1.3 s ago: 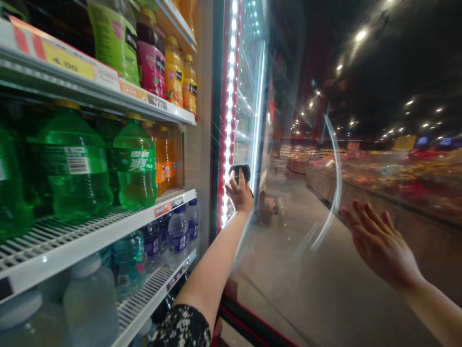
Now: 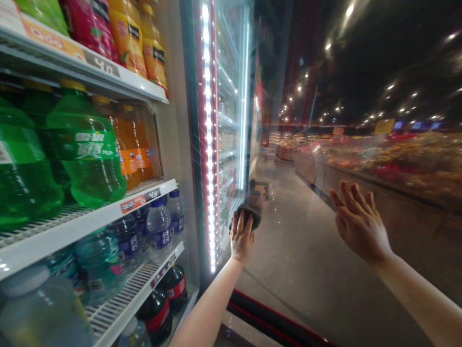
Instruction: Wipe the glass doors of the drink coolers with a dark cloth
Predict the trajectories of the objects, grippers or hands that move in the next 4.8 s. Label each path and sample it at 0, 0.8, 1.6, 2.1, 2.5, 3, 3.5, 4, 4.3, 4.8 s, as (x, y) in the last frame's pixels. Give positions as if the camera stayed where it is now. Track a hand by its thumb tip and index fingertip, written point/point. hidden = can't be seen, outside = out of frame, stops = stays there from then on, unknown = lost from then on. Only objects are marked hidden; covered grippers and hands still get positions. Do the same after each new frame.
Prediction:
dark cleaning cloth: (246, 218) (274, 192) (303, 216) (336, 220) (375, 229) (413, 232) (461, 227) outside outside outside
left hand: (249, 225)/(252, 210) (279, 207)/(280, 190) (303, 225)/(319, 214) (333, 228)/(362, 220) (370, 239)/(407, 238) (408, 247)/(452, 247) (451, 244)/outside outside outside outside
right hand: (337, 211)/(334, 192) (342, 210)/(337, 188) (392, 249)/(380, 225) (430, 271)/(405, 243) (451, 274)/(419, 245) outside/(456, 253) outside outside outside outside

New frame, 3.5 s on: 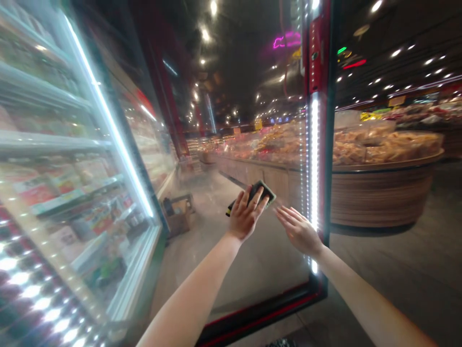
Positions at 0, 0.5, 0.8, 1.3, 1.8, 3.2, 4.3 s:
dark cleaning cloth: (254, 199) (268, 182) (274, 217) (291, 209) hidden (255, 247) (200, 256)
left hand: (255, 211)/(268, 200) (270, 195)/(281, 183) (279, 223)/(292, 218) (297, 215)/(308, 209) unknown
right hand: (289, 225)/(273, 214) (305, 219)/(289, 209) (316, 219)/(301, 209) (323, 225)/(309, 218) (333, 237)/(319, 232) (290, 257)/(278, 251) (259, 250)/(249, 238)

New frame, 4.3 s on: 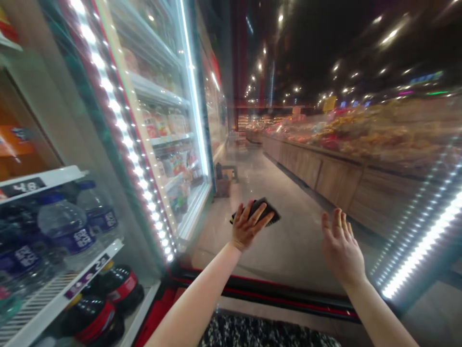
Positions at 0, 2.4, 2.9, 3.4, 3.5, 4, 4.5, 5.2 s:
dark cleaning cloth: (259, 214) hidden hidden (196, 221) (209, 219) (231, 211) (248, 211) (288, 220)

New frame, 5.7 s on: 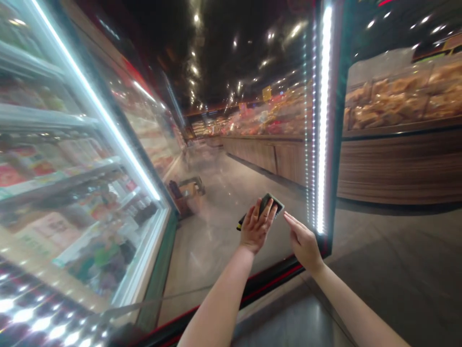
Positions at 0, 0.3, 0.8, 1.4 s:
dark cleaning cloth: (265, 211) (270, 215) (291, 205) (285, 226)
left hand: (264, 221)/(275, 207) (256, 225)/(260, 205) (236, 227)/(248, 212) (242, 235)/(249, 213)
right hand: (292, 231)/(282, 214) (267, 229)/(271, 211) (278, 216)/(283, 199) (277, 229)/(289, 213)

